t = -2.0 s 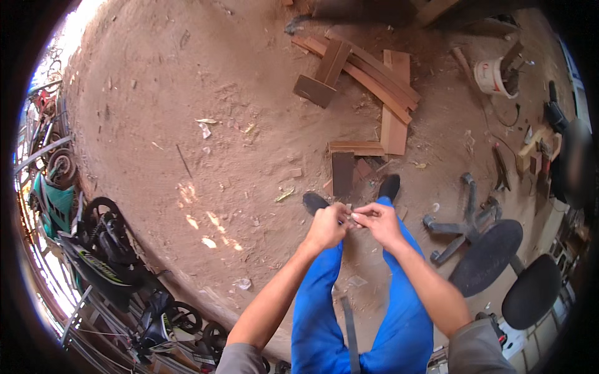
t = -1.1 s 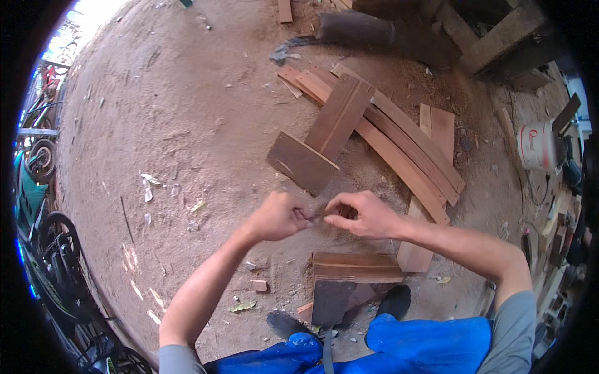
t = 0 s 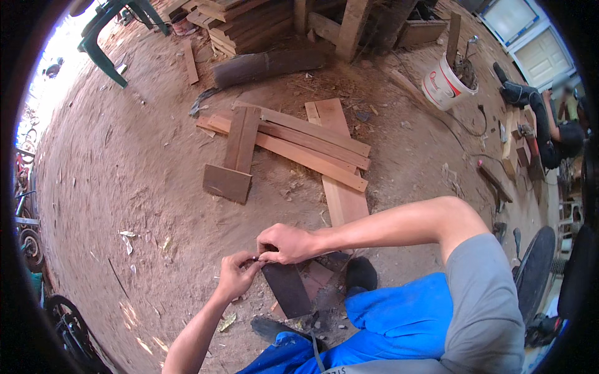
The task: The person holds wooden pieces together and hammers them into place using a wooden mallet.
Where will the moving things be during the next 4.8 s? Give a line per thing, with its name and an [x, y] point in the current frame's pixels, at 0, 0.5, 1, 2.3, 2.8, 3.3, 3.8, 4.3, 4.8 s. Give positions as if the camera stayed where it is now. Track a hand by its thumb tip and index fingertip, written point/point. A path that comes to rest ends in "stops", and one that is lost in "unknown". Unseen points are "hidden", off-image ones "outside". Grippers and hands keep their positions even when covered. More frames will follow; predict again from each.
dark brown wooden board: [286, 289] [287, 289] [288, 291] [289, 290] [286, 287] [274, 276] [271, 274] [273, 276] [274, 279]
left hand: [263, 262]/[259, 258] [266, 265]/[262, 260] [265, 269]/[262, 264] [277, 280]/[289, 277] [275, 278]/[284, 274] [256, 250]/[262, 244] [263, 250]/[265, 242] [263, 250]/[265, 242] [258, 250]/[261, 242]
right hand: [263, 259]/[265, 252] [272, 262]/[272, 254] [270, 265]/[271, 258] [290, 234]/[284, 229] [284, 228]/[280, 222] [285, 227]/[284, 216] [286, 244]/[287, 238] [288, 251]/[283, 249] [280, 257]/[278, 253]

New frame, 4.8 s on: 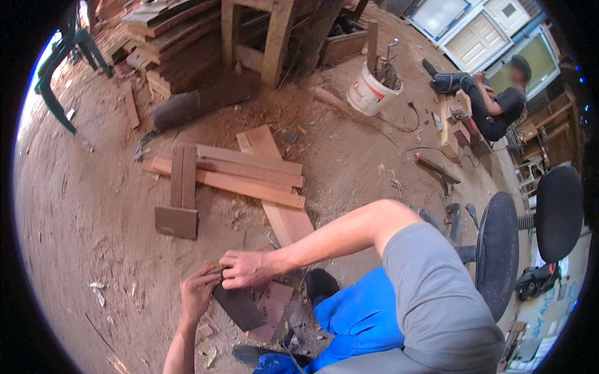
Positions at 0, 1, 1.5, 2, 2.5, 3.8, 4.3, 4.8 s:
dark brown wooden board: [239, 306] [243, 298] [241, 294] [243, 294] stops
left hand: [217, 282]/[217, 273] [207, 272]/[207, 266] [202, 267]/[204, 262] [203, 265]/[205, 262] [192, 265]/[192, 259] [240, 278]/[224, 261] [242, 274]/[229, 256] [241, 273]/[230, 255]
right hand: [238, 284]/[235, 280] [224, 265]/[222, 261] [216, 260]/[216, 253] [219, 259]/[219, 251] [232, 265]/[230, 260] [247, 272]/[245, 267] [250, 271]/[247, 269] [253, 269]/[251, 268]

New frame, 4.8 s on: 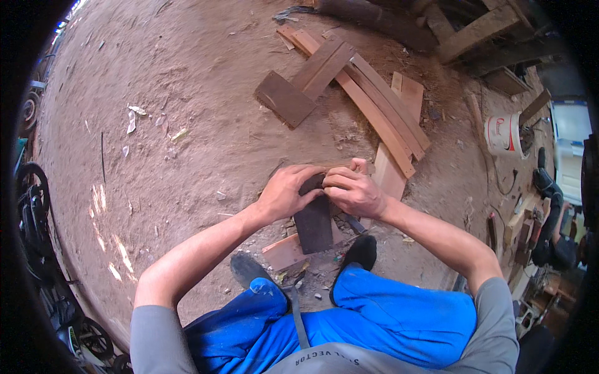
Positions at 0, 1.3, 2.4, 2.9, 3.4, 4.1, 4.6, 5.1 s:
long narrow wooden slat: [371, 96] [371, 96] [371, 96] [371, 96] [371, 96] [361, 94] [355, 92] [367, 92]
dark brown wooden board: [314, 217] [316, 210] [308, 208] [308, 206] [309, 205] [313, 204] stops
left hand: [319, 192]/[323, 168] [306, 148]/[306, 141] [303, 144]/[303, 139] [303, 143]/[303, 139] [304, 143]/[303, 140] [309, 143]/[308, 140] [314, 145]/[310, 142] [316, 148]/[312, 144]
right hand: [334, 197]/[335, 195] [320, 162]/[316, 147] [318, 163]/[314, 145] [318, 164]/[313, 144] [324, 162]/[312, 143] [327, 170]/[320, 141] [376, 147]/[396, 126] [409, 154]/[418, 146]

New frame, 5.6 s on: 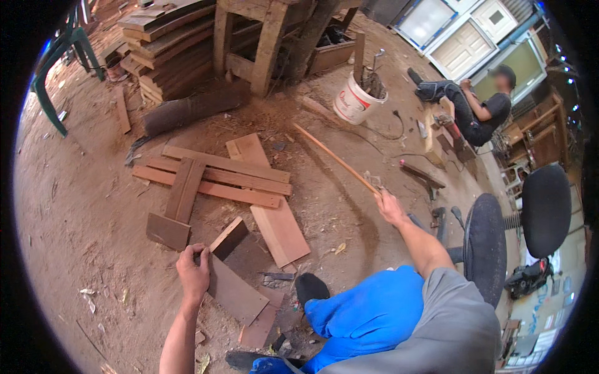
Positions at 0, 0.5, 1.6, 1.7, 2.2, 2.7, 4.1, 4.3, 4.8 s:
long narrow wooden slat: [337, 159] [438, 190] [449, 156] [446, 158] [446, 160] [449, 160] [462, 128] stops
dark brown wooden board: [235, 291] [231, 296] [224, 296] [224, 297] [227, 296] [230, 295] [214, 303] [217, 298] [213, 297]
left hand: [206, 250]/[204, 249] [204, 252]/[203, 253] [200, 252]/[199, 254] [200, 253]/[199, 255] [202, 252]/[201, 254] [204, 254]/[201, 255] [193, 257]/[192, 259] [195, 255]/[195, 257] [193, 253]/[192, 254]
right hand: [377, 196]/[381, 197] [415, 218]/[417, 216] [435, 177]/[443, 171] [432, 179]/[439, 172] [438, 178]/[442, 180] [429, 181]/[439, 175] [458, 145]/[459, 141] [458, 140]/[460, 137] [465, 139]/[462, 142]

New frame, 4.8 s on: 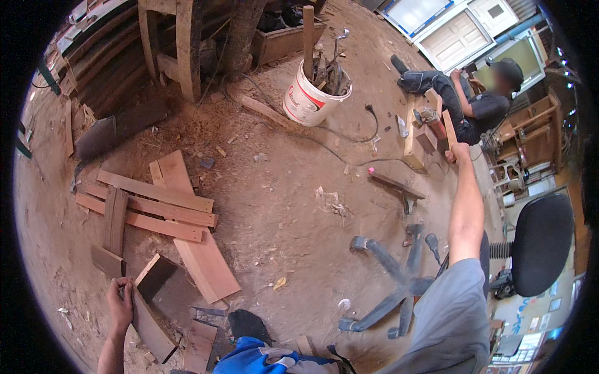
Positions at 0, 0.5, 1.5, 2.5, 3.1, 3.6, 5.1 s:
long narrow wooden slat: [450, 132] [450, 127] [313, 219] [317, 349] [165, 353] [179, 343] [220, 346]
dark brown wooden board: [152, 327] [154, 328] [167, 325] [172, 324] [165, 318] [168, 323] [164, 313]
left hand: [129, 285]/[129, 285] [127, 285]/[128, 285] [139, 284]/[136, 284] stops
right hand: [453, 143]/[450, 147] [453, 145]/[449, 146] [282, 248]/[297, 240] [385, 335]/[317, 367] [177, 342]/[142, 350] [178, 351]/[145, 327] outside/[169, 349]

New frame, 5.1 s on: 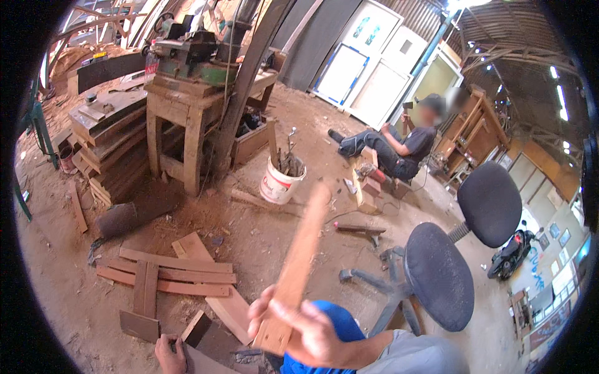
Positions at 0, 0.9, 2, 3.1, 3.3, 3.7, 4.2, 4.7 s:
long narrow wooden slat: [298, 265] [155, 226] [151, 318] [148, 304] [152, 323] [148, 322] [156, 303] [150, 331]
dark brown wooden board: [206, 364] [211, 369] [219, 369] stops
right hand: [282, 306]/[266, 297] [271, 352]/[254, 345] [224, 339]/[240, 348] [217, 340]/[235, 349] [213, 340]/[229, 349] [211, 344]/[228, 352] [209, 342]/[226, 350] [204, 347]/[224, 353]

